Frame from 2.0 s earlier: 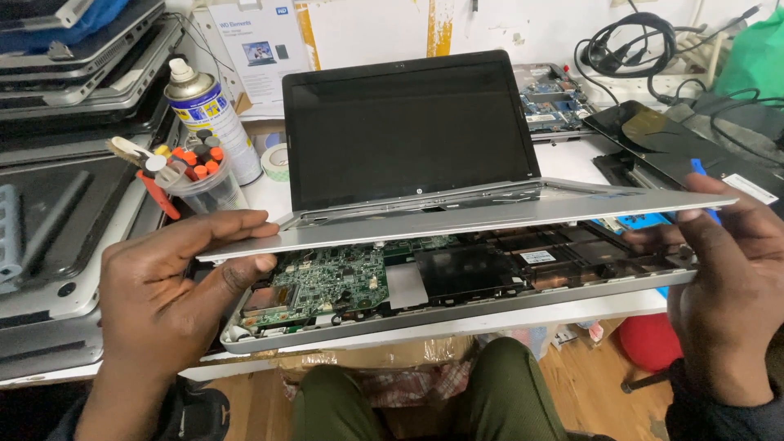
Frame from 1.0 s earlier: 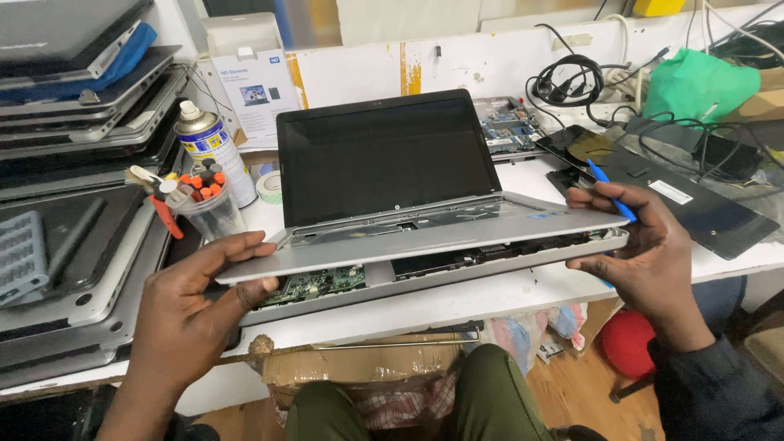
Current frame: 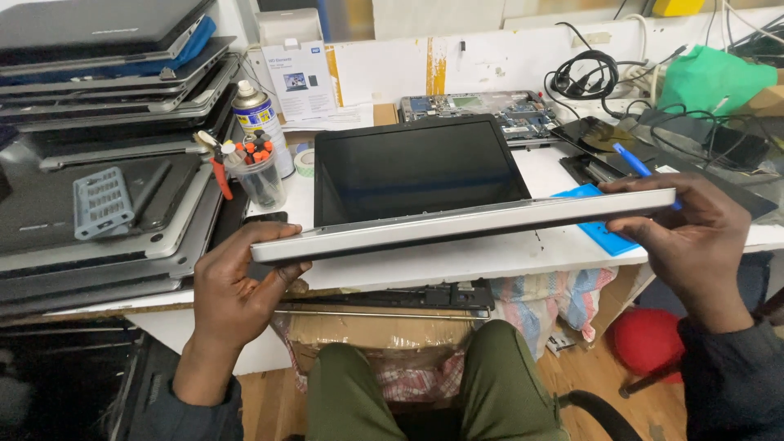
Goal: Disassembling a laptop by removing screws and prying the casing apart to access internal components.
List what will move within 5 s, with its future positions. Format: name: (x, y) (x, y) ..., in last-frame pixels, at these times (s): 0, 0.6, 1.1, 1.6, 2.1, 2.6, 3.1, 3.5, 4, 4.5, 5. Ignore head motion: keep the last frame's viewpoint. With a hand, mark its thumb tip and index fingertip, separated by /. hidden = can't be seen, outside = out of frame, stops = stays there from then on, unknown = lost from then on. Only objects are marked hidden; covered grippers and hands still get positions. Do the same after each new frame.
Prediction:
black and silver laptop: (441, 214) (448, 190) (434, 164) (420, 148) (417, 154) (414, 152) (399, 154) (395, 177) (399, 177) (397, 176) (397, 169)
blue plastic pry tool: (642, 169) (666, 120) (634, 85) (586, 67) (562, 112) (563, 139) (567, 234) (566, 248) (564, 239) stops
orange-handled screwdriver: hidden (613, 224) (613, 224) (613, 224) (613, 224) (613, 224) (613, 224) (613, 224) (619, 225) (651, 204) (464, 275)
left hand: (301, 259)/(294, 232) (291, 211)/(276, 176) (291, 147)/(289, 128) (303, 116)/(287, 136) (314, 149)/(312, 160) (328, 198)/(316, 195) (320, 212)/(310, 207) (311, 231)/(297, 231) (321, 232)/(305, 231) (330, 241)/(311, 239) (333, 250)/(308, 234)
right hand: (607, 221)/(630, 193) (618, 147)/(664, 140) (584, 95)/(602, 94) (540, 68)/(571, 83) (533, 97)/(538, 102) (545, 134)/(555, 128) (568, 236)/(558, 225) (544, 246)/(553, 241) (597, 227)/(601, 214) (644, 208)/(649, 196) (440, 271)/(445, 252)

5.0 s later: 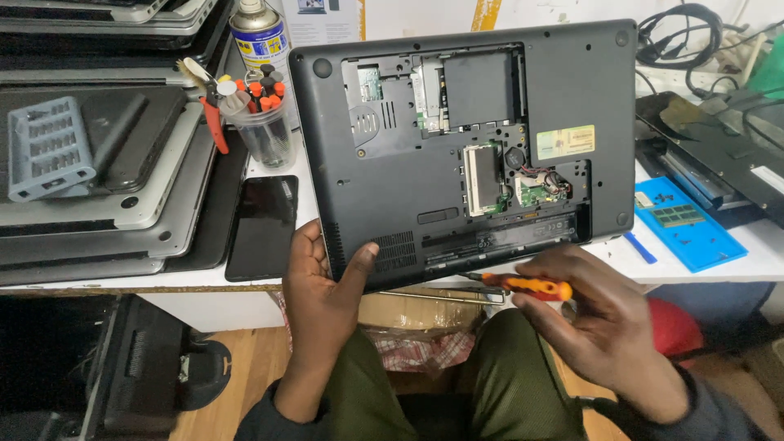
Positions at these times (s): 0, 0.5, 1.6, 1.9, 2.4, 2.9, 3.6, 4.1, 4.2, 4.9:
black and silver laptop: (472, 149) (467, 154) (473, 161) (471, 159) (481, 166) stops
orange-handled screwdriver: (524, 285) (479, 277) (471, 283) (459, 283) (454, 284) (466, 285) (468, 284) hidden hidden hidden
left hand: (371, 248)/(336, 220) (403, 272)/(378, 236) (373, 229)/(338, 200) (372, 231)/(335, 198) (395, 253)/(353, 193) (421, 290)/(465, 183) (424, 286)/(484, 178) (426, 287)/(485, 181) (428, 286)/(483, 182) (428, 293)/(479, 202)
right hand: (522, 298)/(529, 273) (465, 293)/(467, 271) (468, 309)/(463, 290) (474, 313)/(464, 299) (475, 322)/(458, 309) (477, 319)/(464, 304) (480, 321)/(465, 307) (473, 326)/(452, 324) (453, 336)/(446, 321) (471, 312)/(457, 313)

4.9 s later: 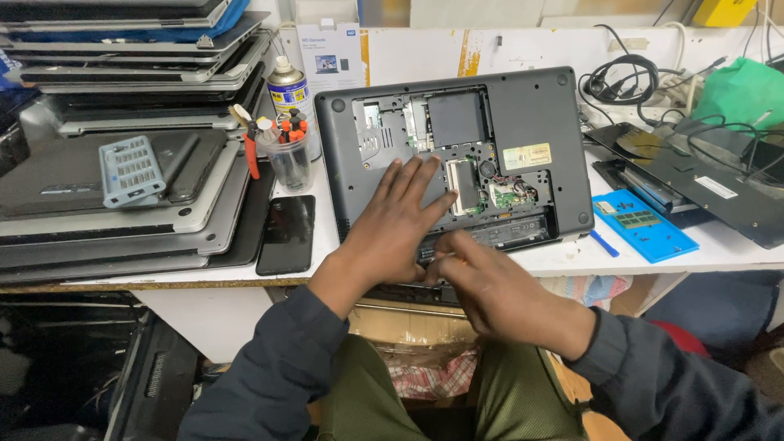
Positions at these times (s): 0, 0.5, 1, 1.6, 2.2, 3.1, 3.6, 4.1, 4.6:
left hand: (420, 277)/(454, 198) (422, 272)/(422, 262) (426, 266)/(419, 269) (415, 275)/(419, 252) stops
right hand: (452, 281)/(441, 283) (440, 287)/(442, 281) (446, 282)/(444, 278) (455, 275)/(443, 270) (465, 281)/(448, 275) (452, 290)/(439, 274) (461, 286)/(440, 276) (444, 289)/(427, 280) (467, 289)/(435, 277)

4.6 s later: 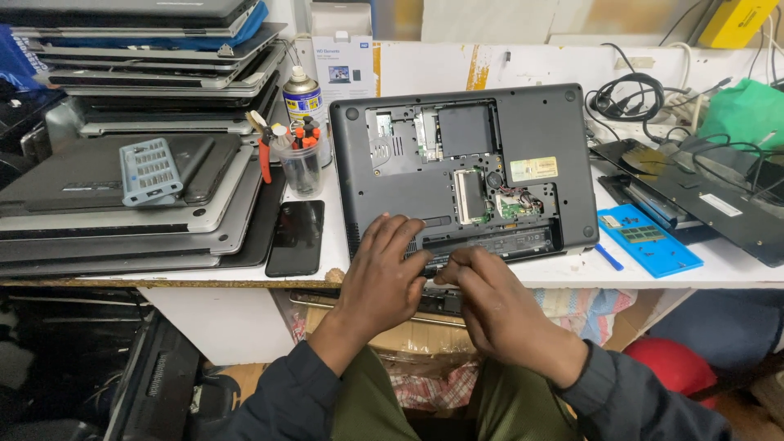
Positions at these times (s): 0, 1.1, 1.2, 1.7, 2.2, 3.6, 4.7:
orange-handled screwdriver: hidden (461, 272) (457, 271) (450, 270) hidden (447, 272) (503, 268)
right hand: (473, 293)/(442, 281) (481, 286)/(466, 284) (478, 286)/(463, 284) (458, 290)/(453, 286) (459, 285)/(443, 279) (464, 285)/(449, 283) (513, 272)/(507, 275)

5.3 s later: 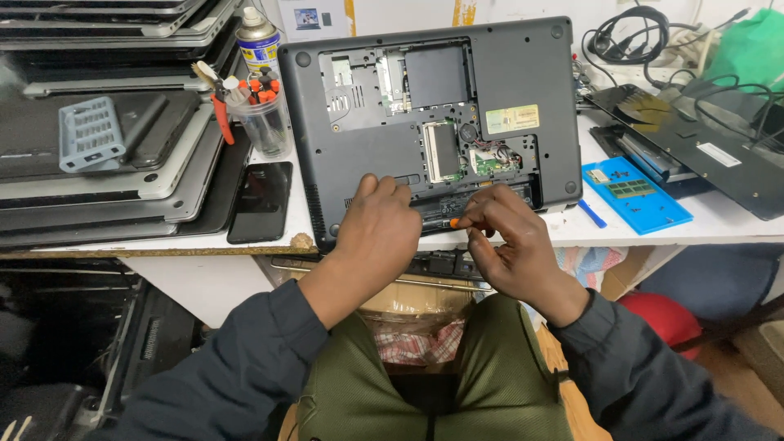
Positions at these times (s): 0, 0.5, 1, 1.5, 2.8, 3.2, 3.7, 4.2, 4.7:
left hand: (403, 227)/(401, 231) (408, 225)/(405, 228) (410, 231)/(401, 239) (408, 230)/(399, 238) (374, 187)/(376, 186) (381, 186)/(388, 186) (376, 214)/(384, 209) (406, 267)/(410, 258) (404, 225)/(429, 259)
right hand: (470, 225)/(459, 228) (467, 236)/(449, 234) (459, 238)/(446, 227) (458, 228)/(451, 220) (461, 226)/(453, 224) (461, 224)/(455, 221) (458, 222)/(450, 210) (463, 232)/(450, 222) (448, 230)/(435, 215)

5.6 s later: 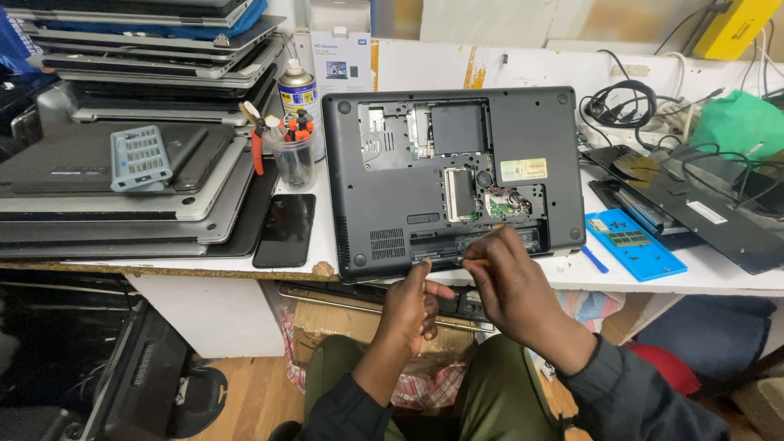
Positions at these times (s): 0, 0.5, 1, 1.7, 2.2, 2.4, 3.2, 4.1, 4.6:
right hand: (465, 268)/(463, 261) (469, 275)/(454, 268) stops

